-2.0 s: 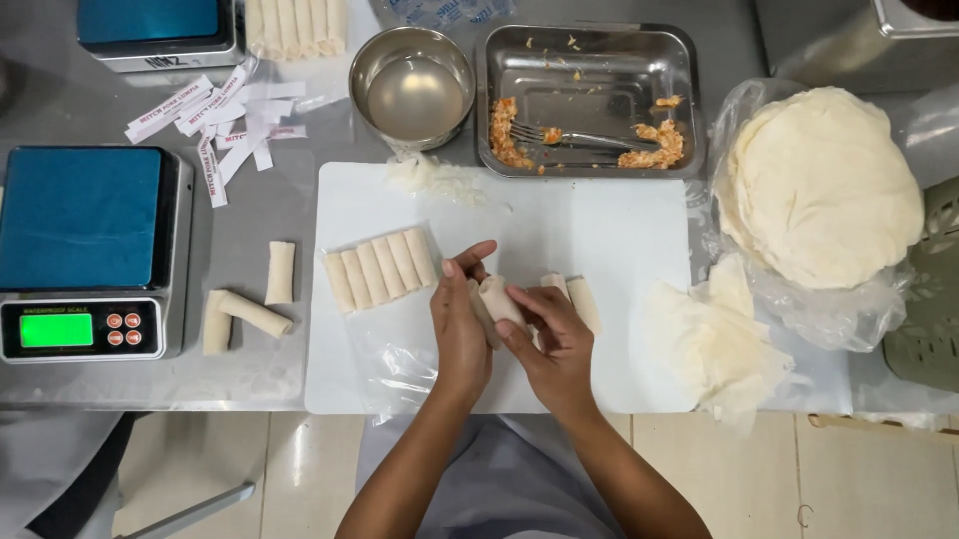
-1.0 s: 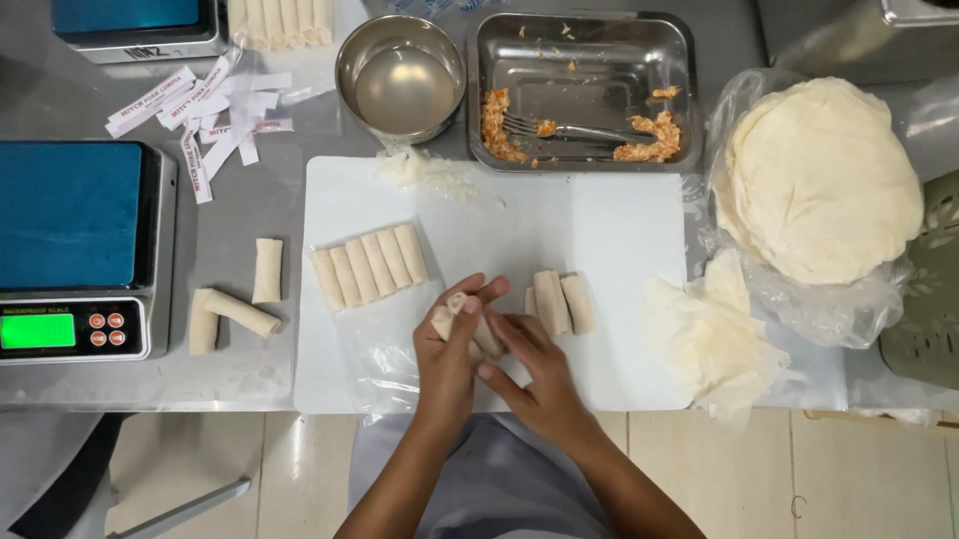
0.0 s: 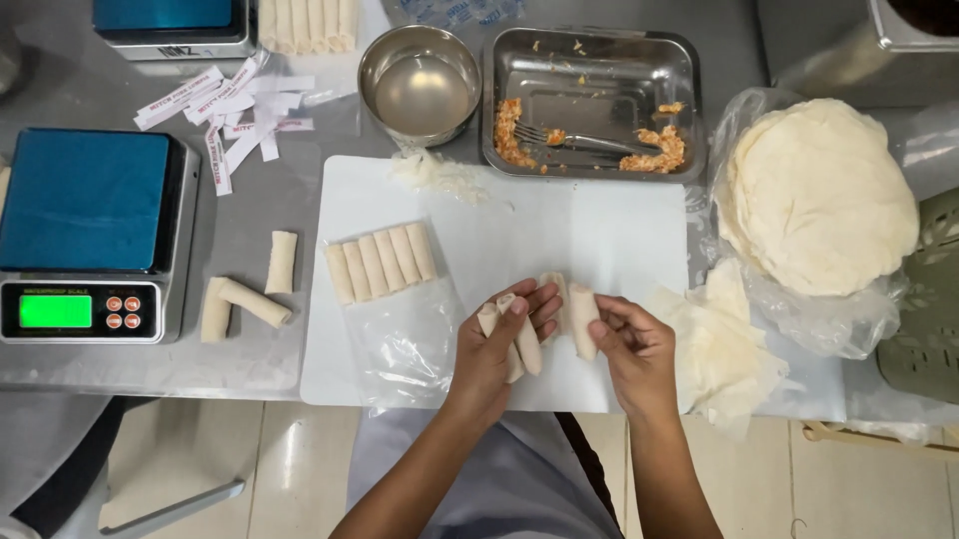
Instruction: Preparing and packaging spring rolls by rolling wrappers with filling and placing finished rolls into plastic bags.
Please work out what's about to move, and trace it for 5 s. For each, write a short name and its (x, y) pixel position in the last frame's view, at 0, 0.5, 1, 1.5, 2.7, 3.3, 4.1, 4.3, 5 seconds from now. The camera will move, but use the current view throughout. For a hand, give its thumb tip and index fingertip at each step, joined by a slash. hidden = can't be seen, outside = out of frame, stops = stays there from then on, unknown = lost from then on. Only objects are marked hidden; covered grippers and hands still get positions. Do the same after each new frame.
clear plastic bag of spring rolls: (390, 293) (390, 293) (390, 293) (390, 293) (390, 293) (390, 293) (390, 293) (390, 293) (417, 306)
bunch of spring rolls: (509, 334) (517, 329) (498, 342) (474, 361) (524, 330) (520, 331) (514, 332) (510, 329) (585, 342)
spring roll: (583, 319) (555, 319) (518, 334) (491, 357) hidden hidden hidden hidden hidden
spring roll: (553, 289) (553, 289) (553, 289) (556, 292) (555, 308) (546, 312) (540, 318) (532, 318) (609, 349)
left hand: (524, 295)/(538, 281) (545, 299)/(549, 277) (516, 319)/(511, 297) (493, 343)/(485, 319) (537, 313)/(528, 285) (518, 302)/(522, 282) (497, 305)/(482, 278) (485, 311)/(459, 279) (446, 395)/(456, 392)
right hand: (589, 321)/(594, 296) (555, 339)/(564, 301) (529, 366)/(534, 329) (557, 311)/(569, 275) (554, 341)/(562, 303) (531, 350)/(551, 297) (504, 376)/(542, 303) (502, 370)/(534, 297) (578, 376)/(616, 318)

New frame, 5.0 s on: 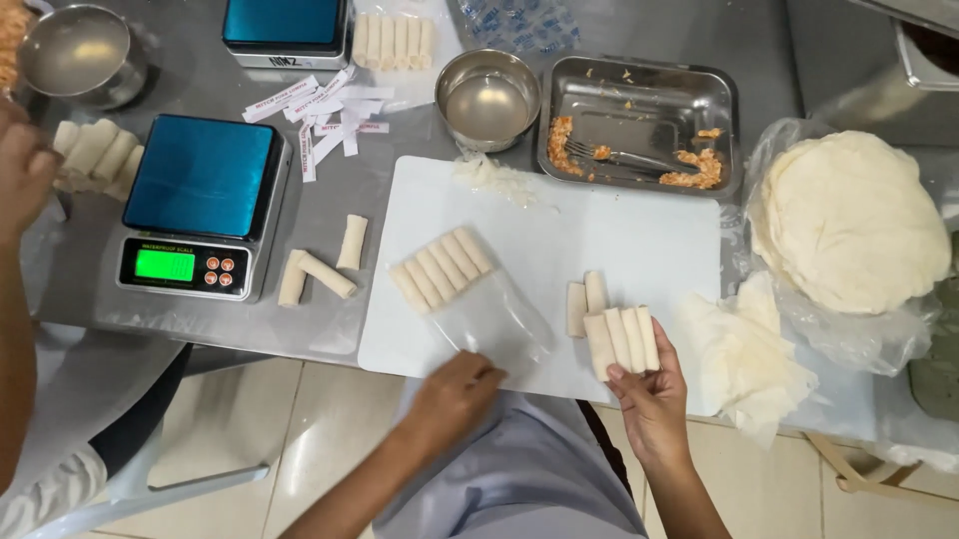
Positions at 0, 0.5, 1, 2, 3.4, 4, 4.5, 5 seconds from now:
bunch of spring rolls: (620, 341) (565, 397) (546, 365) (485, 334) stops
left hand: (489, 377)/(498, 374) (523, 382)/(531, 368) (529, 394)/(538, 382) (525, 391)/(539, 370) (522, 403)/(527, 382) (452, 316)/(439, 290) (453, 310)/(440, 284) (461, 307)/(447, 283)
right hand: (613, 370)/(651, 322) (559, 428)/(585, 377) (538, 399)/(557, 341) (502, 341)/(505, 315) (502, 373)/(496, 366) (496, 369)/(497, 360) (507, 355)/(504, 340) (504, 362)/(505, 360)

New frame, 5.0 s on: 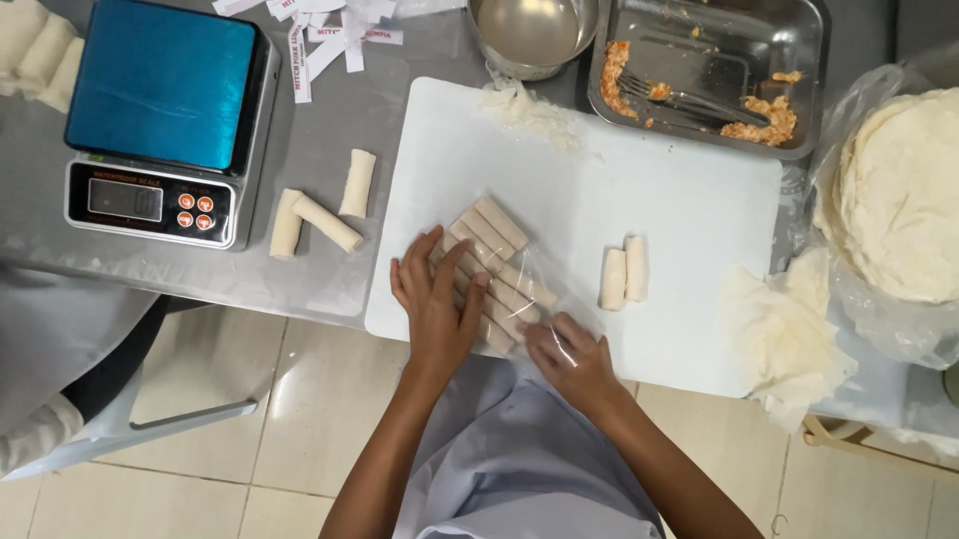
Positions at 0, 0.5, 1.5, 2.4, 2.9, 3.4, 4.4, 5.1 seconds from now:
spring roll: (613, 279) (613, 279) (613, 279) (638, 270) (641, 276) (632, 275) (624, 291) (618, 300)
spring roll: (635, 268) (635, 268) (635, 268) (682, 263) (669, 269) (657, 275) (658, 292) (654, 279)
left hand: (484, 273)/(469, 244) (487, 273)/(471, 245) (496, 282)/(503, 248) (641, 270)/(622, 231) (645, 272)/(629, 249) (646, 296)/(615, 277) (635, 302)/(612, 279) (633, 312)/(626, 281)
right hand: (526, 334)/(527, 332) (525, 339)/(527, 330) (547, 349)/(534, 286) (685, 273)/(686, 250) (655, 285)/(660, 265) (650, 289)/(655, 264) (650, 316)/(664, 294) (647, 306)/(665, 272)

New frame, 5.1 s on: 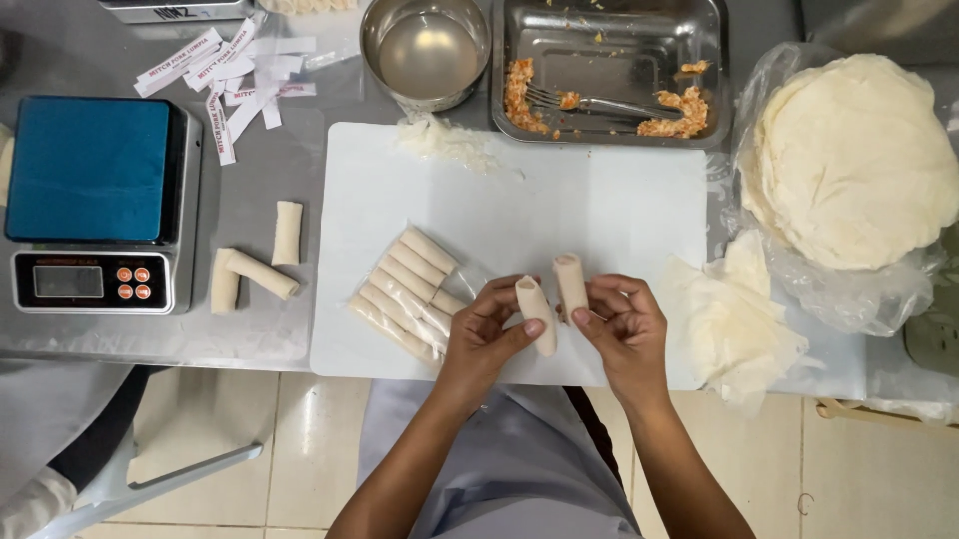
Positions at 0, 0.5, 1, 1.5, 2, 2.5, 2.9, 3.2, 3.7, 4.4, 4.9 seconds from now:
clear plastic bag of spring rolls: (418, 299) (418, 299) (418, 299) (418, 299) (418, 299) (418, 299) (418, 299) (418, 299) (418, 299) (418, 299) (411, 319)
spring roll: (535, 314) (527, 283) (538, 309) (523, 304) (527, 311) (523, 318) (524, 333) (496, 326) (447, 60) (495, 60) (615, 277)
spring roll: (572, 287) (546, 314) (561, 301) (560, 293) (559, 299) (544, 305) (525, 312) (489, 308) (445, 44) (494, 40) (622, 268)
left hand: (548, 324)/(542, 294) (537, 316)/(540, 296) (529, 318)/(518, 293) (518, 311)/(508, 285) (516, 314)/(511, 303) (523, 323)/(504, 295) (521, 347)/(476, 271) (493, 343)/(480, 296) (329, 323)/(342, 298) (321, 364)/(314, 332) (506, 340)/(517, 308)
right hand: (572, 314)/(587, 278) (547, 332)/(550, 315) (574, 314)/(574, 292) (565, 316)/(572, 276) (562, 326)/(572, 283) (544, 341)/(554, 289) (539, 351)/(542, 298) (513, 343)/(509, 292) (450, 68)/(453, 30) (505, 64)/(512, 27) (627, 294)/(676, 235)

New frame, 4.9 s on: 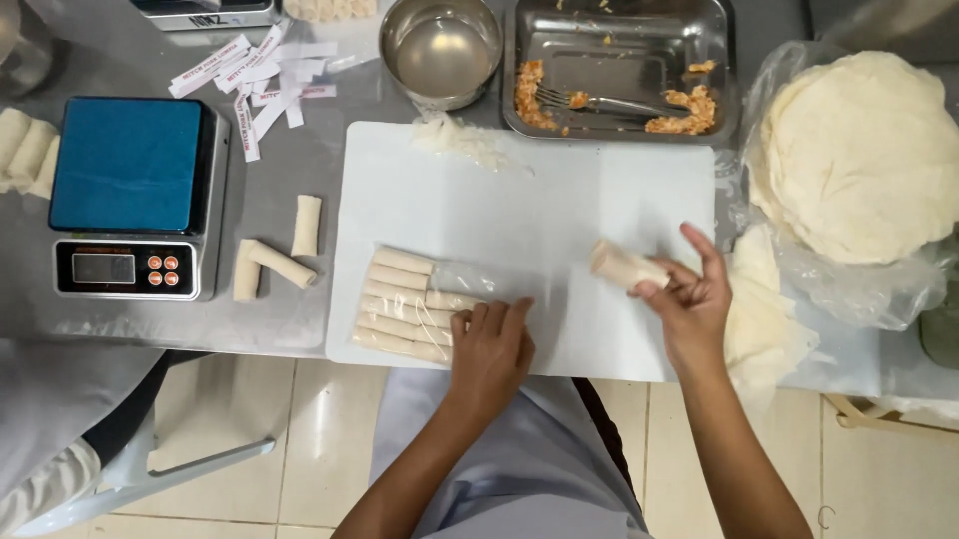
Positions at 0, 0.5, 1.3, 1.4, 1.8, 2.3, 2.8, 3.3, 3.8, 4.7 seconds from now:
spring roll: (626, 271) (516, 315) hidden hidden hidden hidden hidden hidden hidden hidden
spring roll: (632, 260) (524, 300) hidden hidden hidden hidden hidden hidden hidden hidden
left hand: (518, 332)/(529, 301) (485, 275)/(490, 255) (528, 277)/(529, 274) (512, 250)/(524, 247) (494, 369)/(470, 277) (429, 284)/(444, 259) (463, 298)/(468, 263) (444, 315)/(434, 267) (427, 304)/(418, 268) (476, 370)/(461, 304)
right hand: (638, 288)/(687, 230) (527, 322)/(535, 287) (524, 300)/(550, 250) (531, 301)/(553, 255) (542, 294)/(545, 255) (518, 312)/(522, 264) (492, 342)/(504, 270) (516, 308)/(522, 258) (508, 354)/(512, 295) (512, 334)/(529, 269)

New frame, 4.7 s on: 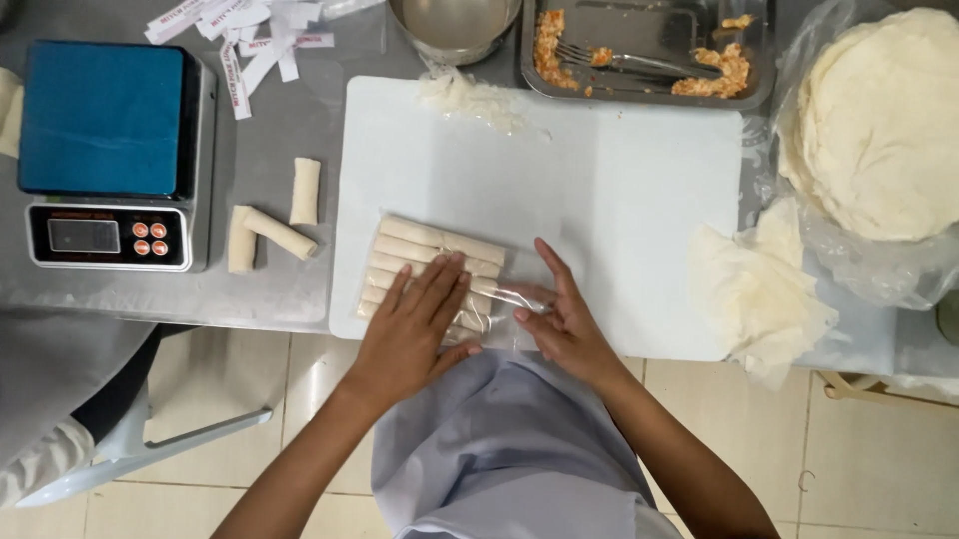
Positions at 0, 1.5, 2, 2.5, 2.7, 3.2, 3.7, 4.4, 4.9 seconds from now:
thin spring roll wrapper: (761, 292) (761, 292) (761, 292) (761, 292) (761, 292) (747, 277) (703, 248) (514, 285) (451, 269)
left hand: (486, 347)/(472, 278) (507, 271)/(511, 246) (390, 288)/(390, 273) (378, 301)/(378, 286) (338, 325)/(339, 311) (341, 313)/(344, 303) (475, 306)/(472, 283) (515, 256)/(515, 251) (400, 219)/(409, 213)

